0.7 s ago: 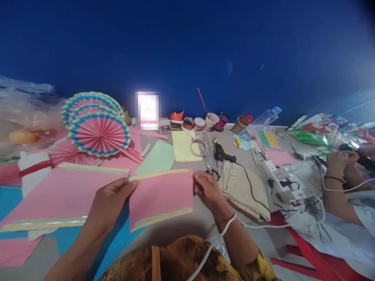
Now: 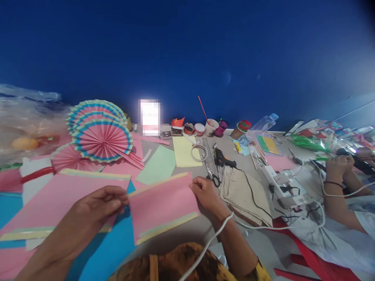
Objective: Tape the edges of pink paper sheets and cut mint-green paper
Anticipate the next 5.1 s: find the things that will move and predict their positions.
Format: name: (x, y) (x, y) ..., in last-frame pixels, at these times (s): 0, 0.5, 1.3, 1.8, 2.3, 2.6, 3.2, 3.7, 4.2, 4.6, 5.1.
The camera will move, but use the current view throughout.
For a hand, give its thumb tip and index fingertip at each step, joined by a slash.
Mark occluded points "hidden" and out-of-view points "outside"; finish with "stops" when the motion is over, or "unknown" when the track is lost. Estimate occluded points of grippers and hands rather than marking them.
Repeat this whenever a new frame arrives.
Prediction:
small pink paper sheet with taped edges: (165, 205) (174, 210) (172, 210) (175, 201) stops
mint-green paper sheet: (158, 165) (158, 165) (152, 156) (152, 170) (158, 204) (170, 202) (170, 208) (174, 197) (173, 200) stops
left hand: (123, 200)/(118, 193) (137, 181)/(133, 187) (140, 167)/(132, 159) (154, 192)/(149, 184) (140, 202)/(138, 190) (159, 232)/(154, 218) (157, 237)/(152, 249) (156, 215)/(156, 218) (154, 221)/(155, 225) (153, 215)/(150, 225) (152, 213)/(147, 228)
right hand: (192, 185)/(195, 191) (196, 186)/(197, 193) (195, 186)/(194, 190) (163, 200)/(169, 175) (194, 197)/(187, 196) (194, 207)/(191, 209) (197, 211)/(195, 215) (197, 209)/(196, 216) (198, 210)/(196, 216) (198, 209)/(199, 215) (201, 210)/(200, 213)

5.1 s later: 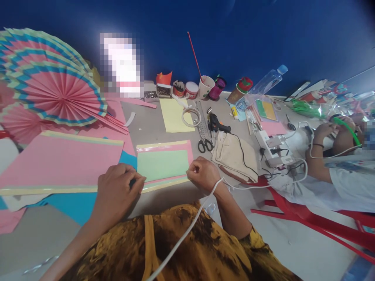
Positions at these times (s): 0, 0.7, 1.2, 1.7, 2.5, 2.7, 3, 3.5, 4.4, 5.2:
mint-green paper sheet: (163, 165) (164, 166) (164, 166) (163, 165) (163, 164) (163, 164) (163, 166) (164, 170) (171, 142) (189, 129)
left hand: (140, 176)/(138, 188) (137, 175)/(137, 187) (139, 178)/(135, 189) (143, 187)/(160, 182) (138, 194)/(158, 186) (135, 196)/(156, 186) (124, 200)/(146, 187) (136, 179)/(142, 177) (154, 197)/(160, 197) (158, 187)/(160, 189)
right hand: (191, 172)/(191, 175) (192, 173)/(191, 176) (192, 173)/(191, 176) (192, 172)/(191, 175) (173, 188)/(164, 183) (167, 199)/(162, 185) (189, 191)/(185, 175) (186, 156)/(184, 147) (189, 148)/(193, 152) (197, 140)/(196, 142)

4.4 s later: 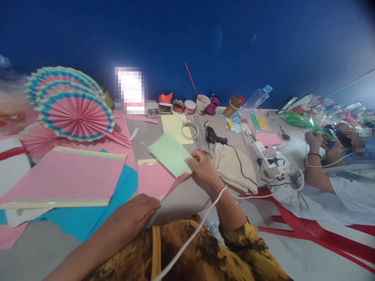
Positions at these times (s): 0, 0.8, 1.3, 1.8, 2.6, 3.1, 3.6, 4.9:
mint-green paper sheet: (171, 154) (187, 142) (169, 153) (195, 140) (165, 160) (160, 173) (159, 179) (134, 159)
left hand: (153, 209)/(160, 210) (158, 198)/(160, 201) (124, 185)/(125, 186) (154, 192)/(153, 195) (152, 165)/(151, 168) (147, 168)/(147, 166) (147, 165)/(146, 168) (149, 168)/(149, 164)
right hand: (188, 159)/(192, 163) (195, 151)/(195, 153) (180, 160)/(182, 162) (200, 149)/(200, 151) (184, 151)/(187, 143) (179, 154)/(176, 150) (175, 156)/(177, 160) (169, 152)/(172, 158)

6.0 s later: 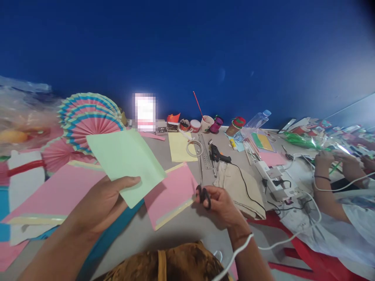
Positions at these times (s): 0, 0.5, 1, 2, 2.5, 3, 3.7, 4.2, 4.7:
mint-green paper sheet: hidden hidden (129, 166) (130, 168) (149, 190) (152, 187) (154, 184) (171, 200) (181, 223)
black-handled scissors: (203, 188) (174, 203) (174, 202) (182, 193) (204, 169) (206, 169) (204, 172) stops
right hand: (200, 204)/(196, 197) (174, 222)/(173, 212) (171, 216)/(176, 214) (178, 205)/(177, 204) (204, 180)/(207, 181) (205, 177)/(210, 176) (177, 188)/(177, 180) (182, 181)/(179, 185) (195, 201)/(193, 206)

